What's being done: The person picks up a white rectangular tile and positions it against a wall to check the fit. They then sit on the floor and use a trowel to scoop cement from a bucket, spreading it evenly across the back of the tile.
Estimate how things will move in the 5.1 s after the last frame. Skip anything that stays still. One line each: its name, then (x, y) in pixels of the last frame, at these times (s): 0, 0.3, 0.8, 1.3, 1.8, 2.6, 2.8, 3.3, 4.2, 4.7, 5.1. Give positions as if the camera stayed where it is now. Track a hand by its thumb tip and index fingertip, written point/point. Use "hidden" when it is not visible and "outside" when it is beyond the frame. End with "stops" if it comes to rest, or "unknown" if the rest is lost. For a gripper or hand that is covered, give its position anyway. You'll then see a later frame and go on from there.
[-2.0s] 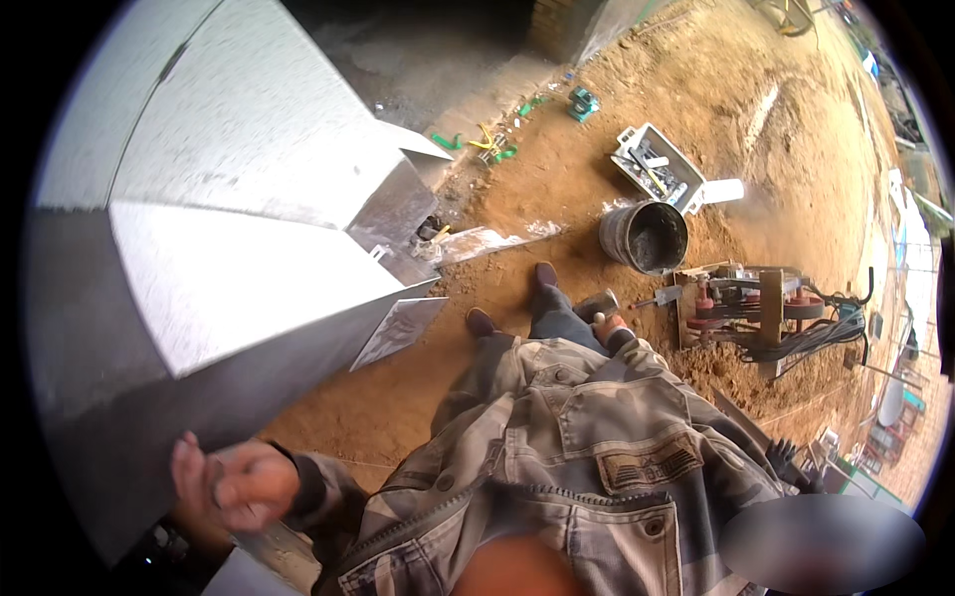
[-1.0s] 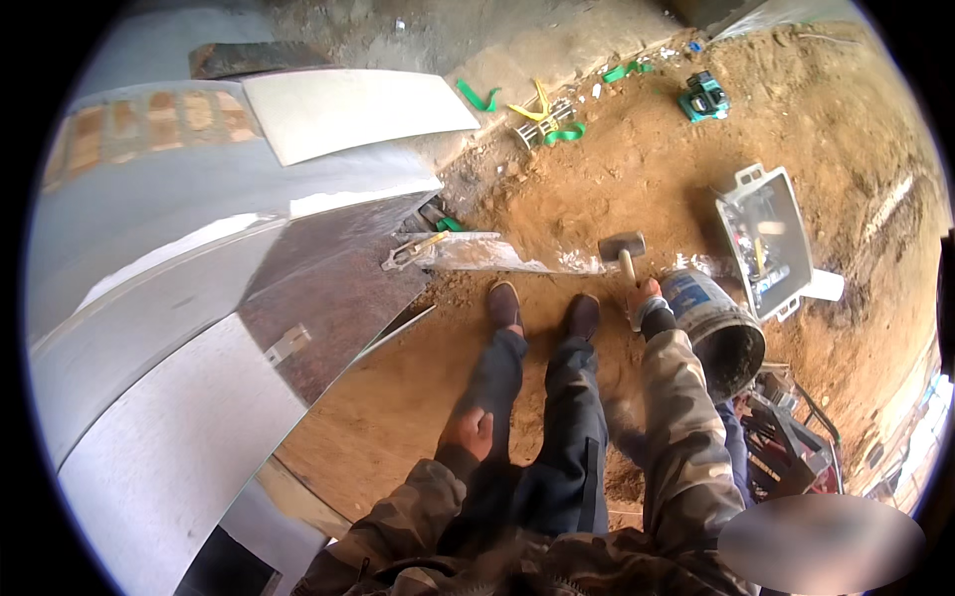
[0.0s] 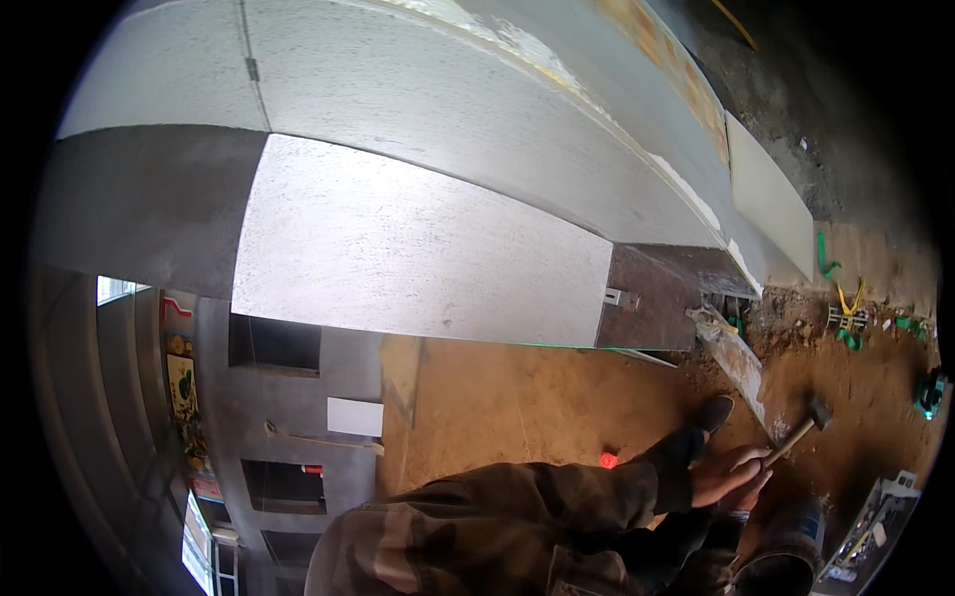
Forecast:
left hand: (752, 471)/(768, 454) (668, 467)/(669, 449) (677, 524)/(690, 512) (612, 497)/(611, 480) (643, 461)/(630, 455) (667, 419)/(659, 413) (662, 426)/(654, 421) (652, 509)/(646, 507) (688, 566)/(672, 566) (692, 576)/(667, 573) (756, 547)/(733, 559)
right hand: (756, 453)/(740, 447) (731, 462)/(723, 440) (693, 520)/(713, 513) (693, 549)/(701, 548) (734, 539)/(735, 535) (774, 574)/(766, 577) (806, 570)/(805, 575) unknown

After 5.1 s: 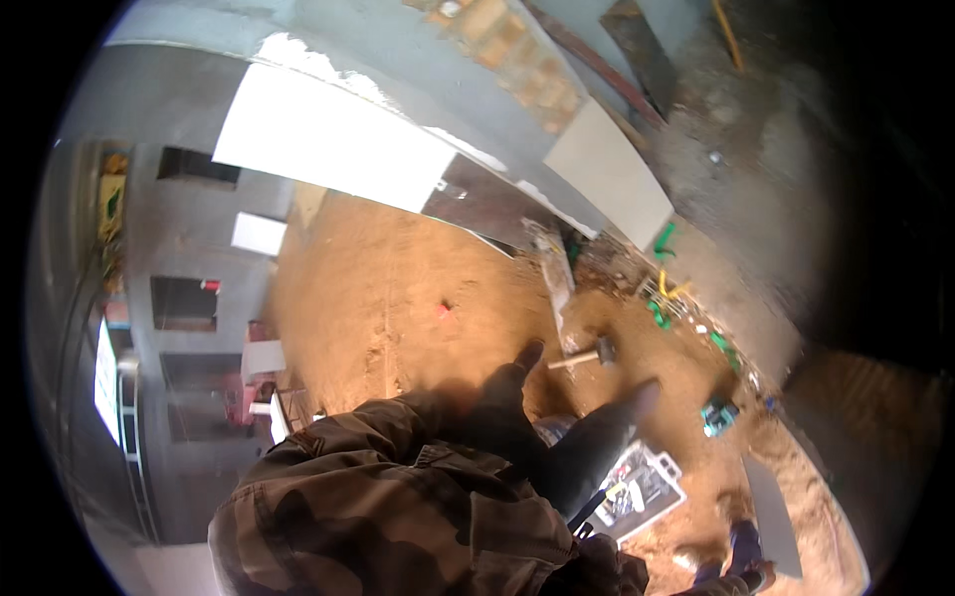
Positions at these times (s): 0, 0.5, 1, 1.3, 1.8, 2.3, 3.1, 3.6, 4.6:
white rectangular tile: (771, 516) outside (516, 533) (531, 517) (503, 502) (353, 561) (116, 258) (114, 254) (148, 127)
left hand: (482, 396)/(470, 399) (592, 382)/(593, 373) (549, 382)/(541, 378) (482, 376)/(507, 346) (423, 329)/(442, 305) (481, 316)/(506, 322) (236, 311)/(248, 295) (91, 287)/(96, 274) (72, 154)/(76, 145)
right hand: (777, 553)/(778, 560) outside outside outside outside unknown

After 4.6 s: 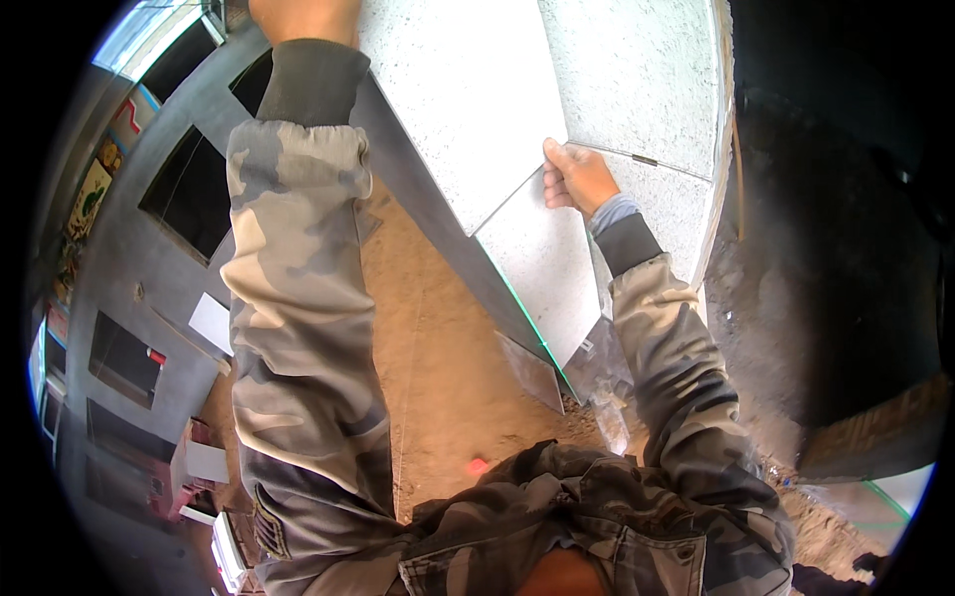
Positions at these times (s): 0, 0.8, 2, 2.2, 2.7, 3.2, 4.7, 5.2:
white rectangular tile: (466, 89) (465, 99) (462, 103) (463, 104) (446, 76) (424, 68) (374, 1) (379, 1)
left hand: outside outside outside outside outside outside/(290, 3) (309, 11)/(285, 6) (312, 7)/(284, 8)
right hand: (547, 142)/(547, 170) (541, 149)/(546, 179) (534, 150)/(541, 179) (535, 152)/(541, 180) (527, 163)/(534, 190) (530, 185)/(536, 210) (554, 301)/(559, 316) (570, 303)/(575, 318)

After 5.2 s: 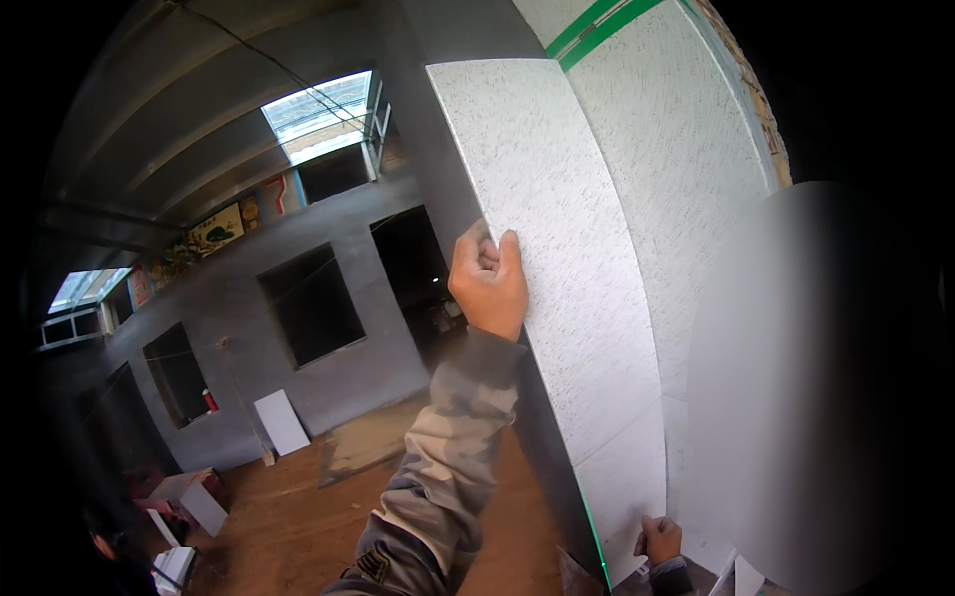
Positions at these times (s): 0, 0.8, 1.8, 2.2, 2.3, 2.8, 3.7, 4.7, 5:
white rectangular tile: (558, 250) (511, 243) (530, 243) (535, 243) (536, 245) (541, 245) (579, 310) (577, 316) (585, 310)
left hand: (509, 237)/(485, 224) (507, 223)/(486, 215) (527, 223)/(510, 214) (521, 221)/(495, 200) (522, 221)/(495, 199) (521, 220)/(498, 201) (514, 200)/(480, 175) (506, 198)/(468, 169) (506, 200)/(466, 171)
right hand: (646, 518)/(647, 531) (659, 589)/(658, 595) outside outside outside outside outside (574, 468)/(592, 477) (575, 467)/(593, 475)

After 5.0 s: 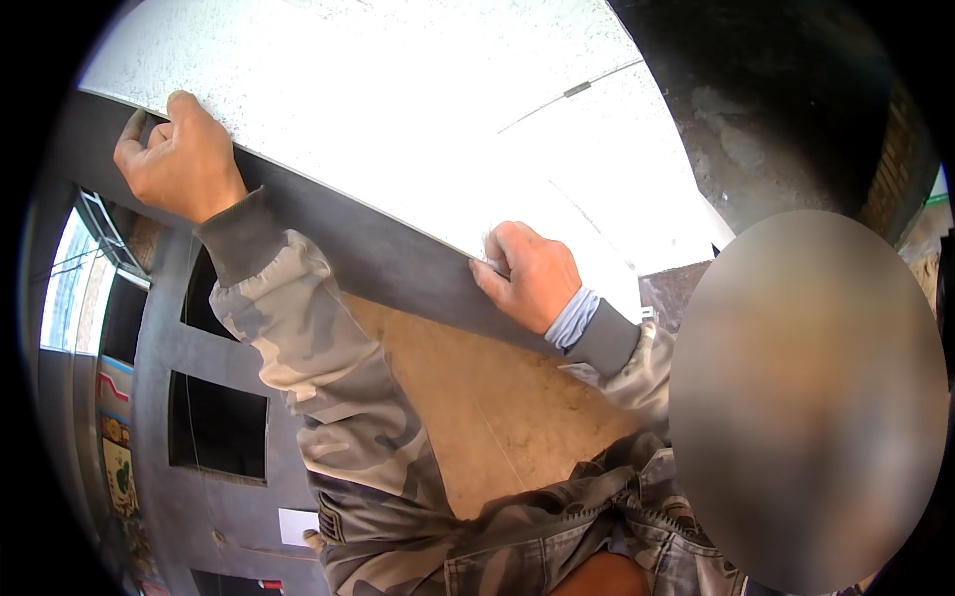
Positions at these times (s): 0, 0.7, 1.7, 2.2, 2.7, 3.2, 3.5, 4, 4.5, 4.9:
white rectangular tile: (328, 104) (261, 84) (264, 79) (267, 81) (266, 82) (303, 107) (321, 109) (370, 143) (837, 267) (833, 379)
left hand: (181, 100)/(139, 125) (198, 98)/(167, 113) (219, 114)/(191, 128) (220, 116)/(196, 134) (206, 108)/(202, 139) (198, 109)/(194, 139) (175, 110)/(171, 140) (266, 353)/(178, 364) (797, 401)/(787, 380) (707, 438)/(706, 444)
right hand: (482, 266)/(505, 255) (491, 263)/(515, 259) (486, 269)/(508, 257) (482, 271)/(507, 259) (479, 274)/(506, 261) (477, 272)/(500, 260) (478, 270)/(502, 255) (532, 138)/(625, 25) (848, 292)/(806, 292) (829, 373)/(807, 373)

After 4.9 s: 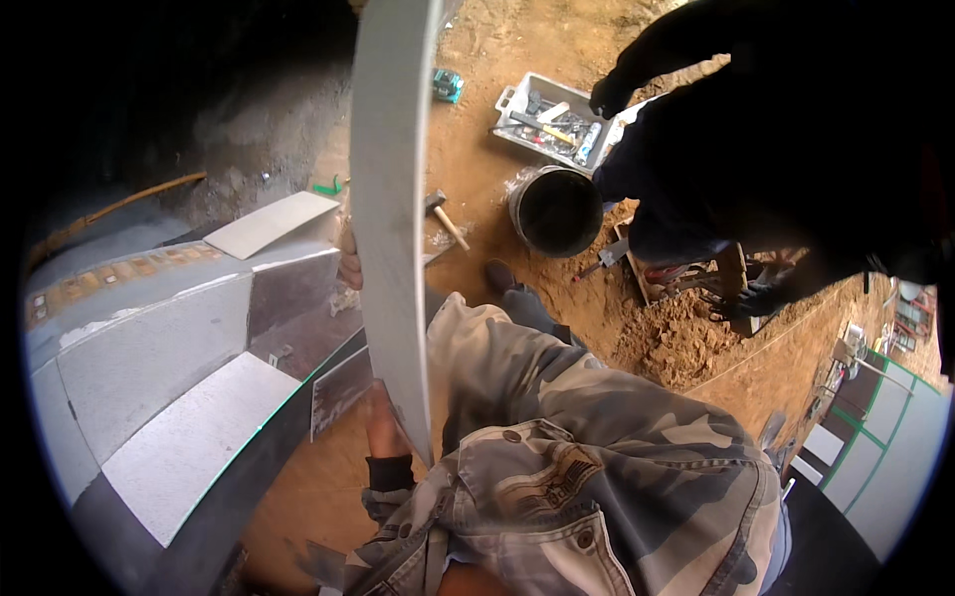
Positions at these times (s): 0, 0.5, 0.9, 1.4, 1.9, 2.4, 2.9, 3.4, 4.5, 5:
white rectangular tile: (394, 209) (475, 225) (485, 230) (498, 227) (506, 237) (496, 231) (466, 222) (498, 233) (466, 227) (443, 228)
metal trowel: (604, 258) (604, 258) (604, 258) (604, 258) (604, 258) (604, 258) (620, 254) (618, 265) (565, 216) (544, 222)
left hand: (374, 382)/(389, 376) (378, 324)/(391, 312) (403, 270)/(402, 263) (413, 272)/(408, 265) (394, 269)/(417, 266) (398, 272)/(410, 272) (398, 271)/(399, 271) (401, 271)/(410, 272) (374, 269)/(383, 268) (366, 291)/(377, 289)
right hand: (367, 225)/(350, 257) (444, 193)/(415, 200) (541, 232)/(516, 218) (539, 236)/(509, 227) (573, 303)/(573, 313) (591, 292)/(591, 297) (593, 272)/(596, 278) (620, 294)/(616, 300) (578, 220)/(581, 222) (546, 235)/(556, 235)

